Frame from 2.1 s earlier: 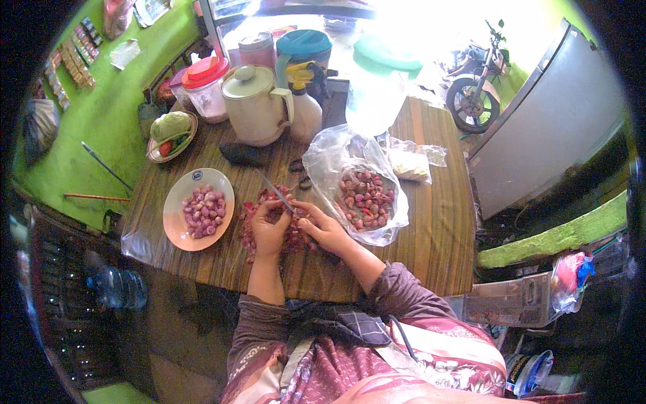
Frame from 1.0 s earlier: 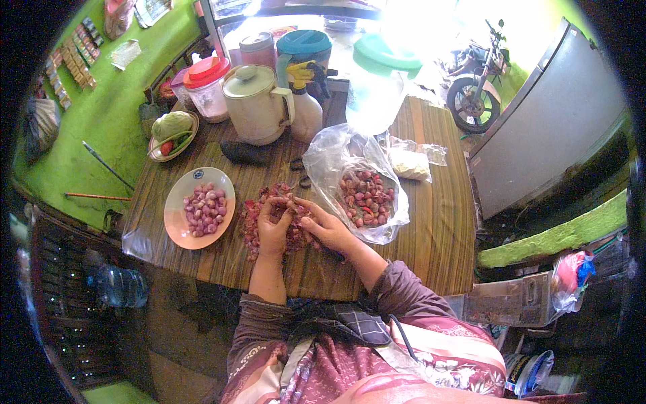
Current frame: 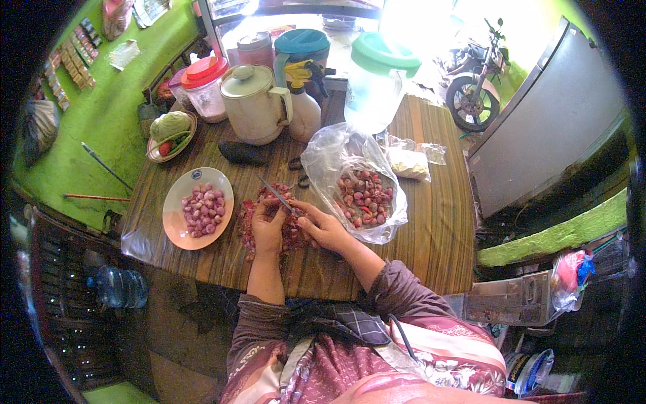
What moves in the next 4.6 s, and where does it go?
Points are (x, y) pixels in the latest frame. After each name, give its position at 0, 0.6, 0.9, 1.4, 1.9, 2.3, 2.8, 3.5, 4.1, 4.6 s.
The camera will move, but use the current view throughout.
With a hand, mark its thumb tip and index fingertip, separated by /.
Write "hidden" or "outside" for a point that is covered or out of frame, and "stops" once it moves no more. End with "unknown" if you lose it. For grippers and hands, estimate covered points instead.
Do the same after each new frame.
black-handled kitchen knife: (290, 208) (289, 211) (289, 211) (294, 208) (300, 210) (305, 207) (309, 208) (301, 211) (305, 210) (302, 216)
small red shallot: (281, 206) (281, 212) (281, 212) (288, 208) (294, 210) (296, 205) (295, 204) (290, 204) (289, 201) (284, 204)
right hand: (299, 221)/(295, 202) (299, 223)/(294, 201) (298, 222)/(294, 201) (301, 218)/(297, 199) (302, 215)/(299, 204) (311, 207)/(303, 204) (313, 205)/(305, 204) (306, 211)/(297, 199) (307, 213)/(298, 200) (304, 219)/(293, 205)

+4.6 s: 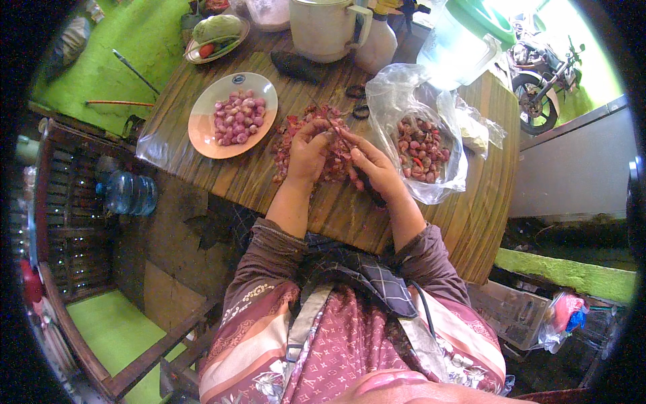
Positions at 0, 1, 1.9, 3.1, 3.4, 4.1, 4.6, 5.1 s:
black-handled kitchen knife: (350, 147) (356, 140) (364, 138) (359, 146) (350, 157) (360, 147) (367, 140) (335, 150)
left hand: (331, 132)/(331, 124) (331, 130)/(333, 120) (331, 130)/(335, 120) (236, 106)/(232, 101) (342, 105)/(350, 94) (416, 144)/(415, 136) (330, 139)/(326, 130) (327, 143)/(324, 130)
right hand: (353, 151)/(343, 134) (364, 141)/(351, 130) (370, 138)/(361, 124) (362, 137)/(358, 124) (349, 144)/(342, 135) (354, 140)/(348, 127) (368, 137)/(363, 120) (342, 162)/(340, 137)

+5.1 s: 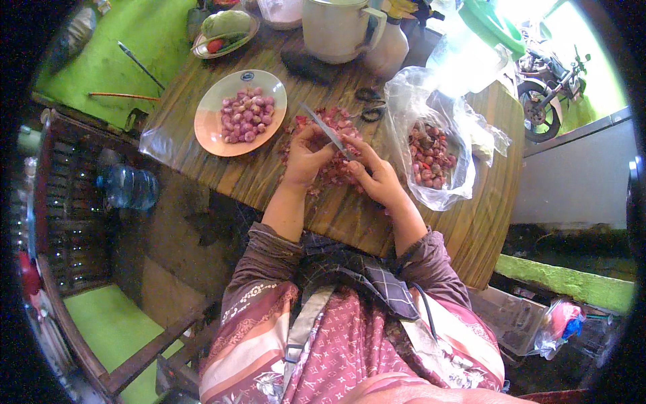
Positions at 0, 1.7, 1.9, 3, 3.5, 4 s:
black-handled kitchen knife: (344, 153) (352, 155) (343, 150) (363, 145) (348, 152) (353, 154)
small red shallot: (332, 141) (337, 135) (332, 140) (339, 135) (334, 135) (345, 141)
right hand: (350, 165)/(349, 139) (355, 158)/(353, 135) (351, 164)/(350, 137) (368, 147)/(358, 137) (357, 160)/(345, 138) (357, 156)/(350, 141)

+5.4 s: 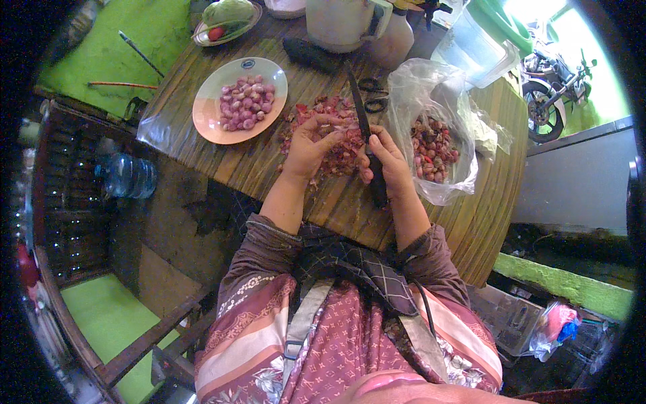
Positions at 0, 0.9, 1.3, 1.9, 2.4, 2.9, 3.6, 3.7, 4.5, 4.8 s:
black-handled kitchen knife: (366, 134) (365, 130) (361, 150) (349, 131) (352, 132) (355, 133) (354, 152) (354, 152) (358, 141) (354, 152)
left hand: (338, 133)/(340, 121) (272, 105)/(268, 99) (411, 101)/(419, 94) (418, 159)/(421, 151) (423, 150)/(426, 146) (438, 143)/(441, 131) (339, 134)/(338, 125) (338, 135)/(337, 126) (341, 138)/(341, 123) (336, 133)/(335, 122)
right hand: (373, 136)/(364, 129) (370, 134)/(361, 122) (364, 137)/(356, 127) (348, 137)/(343, 122) (351, 143)/(349, 125) (359, 137)/(354, 126) (354, 148)/(350, 132) (354, 149)/(350, 133) (364, 140)/(356, 134) (358, 146)/(350, 129)

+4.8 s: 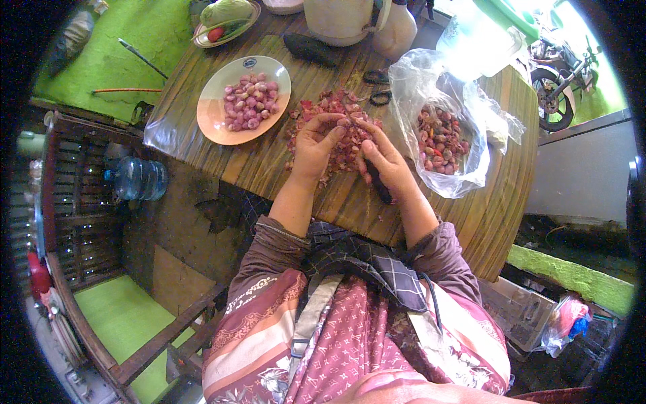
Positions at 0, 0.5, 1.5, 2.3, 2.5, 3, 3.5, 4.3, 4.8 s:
black-handled kitchen knife: (361, 147) (353, 137) (362, 137) (381, 124) (387, 123) (367, 156) (371, 147) (377, 130) (355, 135)
small red shallot: (344, 123) (345, 132) (345, 125) (344, 125) (324, 120) hidden hidden hidden hidden
left hand: (342, 128)/(341, 117) (348, 136)/(346, 127) (342, 131)/(342, 115) (340, 129)/(340, 117) (320, 121)/(317, 112) (384, 97)/(389, 83) (423, 160)/(419, 148) (346, 116)/(350, 103) (347, 122)/(343, 113)
right hand: (365, 141)/(357, 124) (357, 146)/(358, 130) (367, 140)/(356, 125) (389, 126)/(378, 114) (395, 123)/(384, 110) (365, 132)/(360, 116) (347, 147)/(339, 128) (380, 126)/(367, 119) (360, 143)/(359, 122)

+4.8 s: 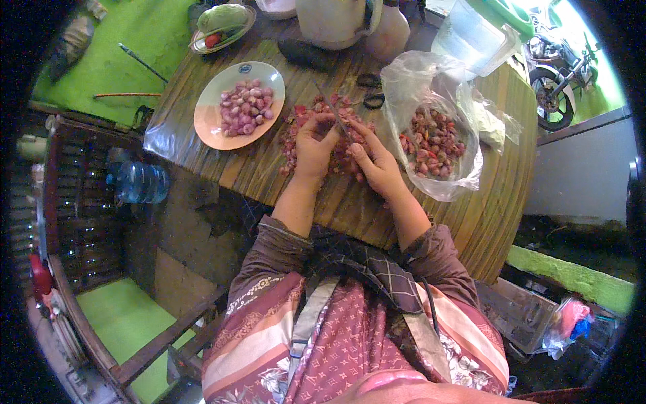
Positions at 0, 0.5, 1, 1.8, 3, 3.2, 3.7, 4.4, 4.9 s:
black-handled kitchen knife: (348, 138) (352, 143) (363, 150) (362, 156) (359, 138) (364, 134) (351, 142) (371, 137) (362, 141)
small red shallot: (337, 126) (342, 125) (350, 127) (340, 122) (345, 126) (344, 124) (338, 126) (361, 134) hidden
left hand: (340, 126)/(336, 117) (341, 128)/(337, 121) (347, 133)/(344, 125) (335, 127)/(331, 116) (342, 128)/(341, 117) (342, 126)/(343, 117) (337, 126)/(336, 119) (357, 137)/(356, 128) (271, 90)/(267, 77)
right hand: (353, 147)/(353, 126) (354, 147)/(352, 128) (361, 139)/(356, 126) (362, 148)/(354, 124) (364, 138)/(353, 125) (370, 133)/(360, 121) (354, 149)/(350, 129) (373, 132)/(368, 128) (364, 132)/(358, 129)

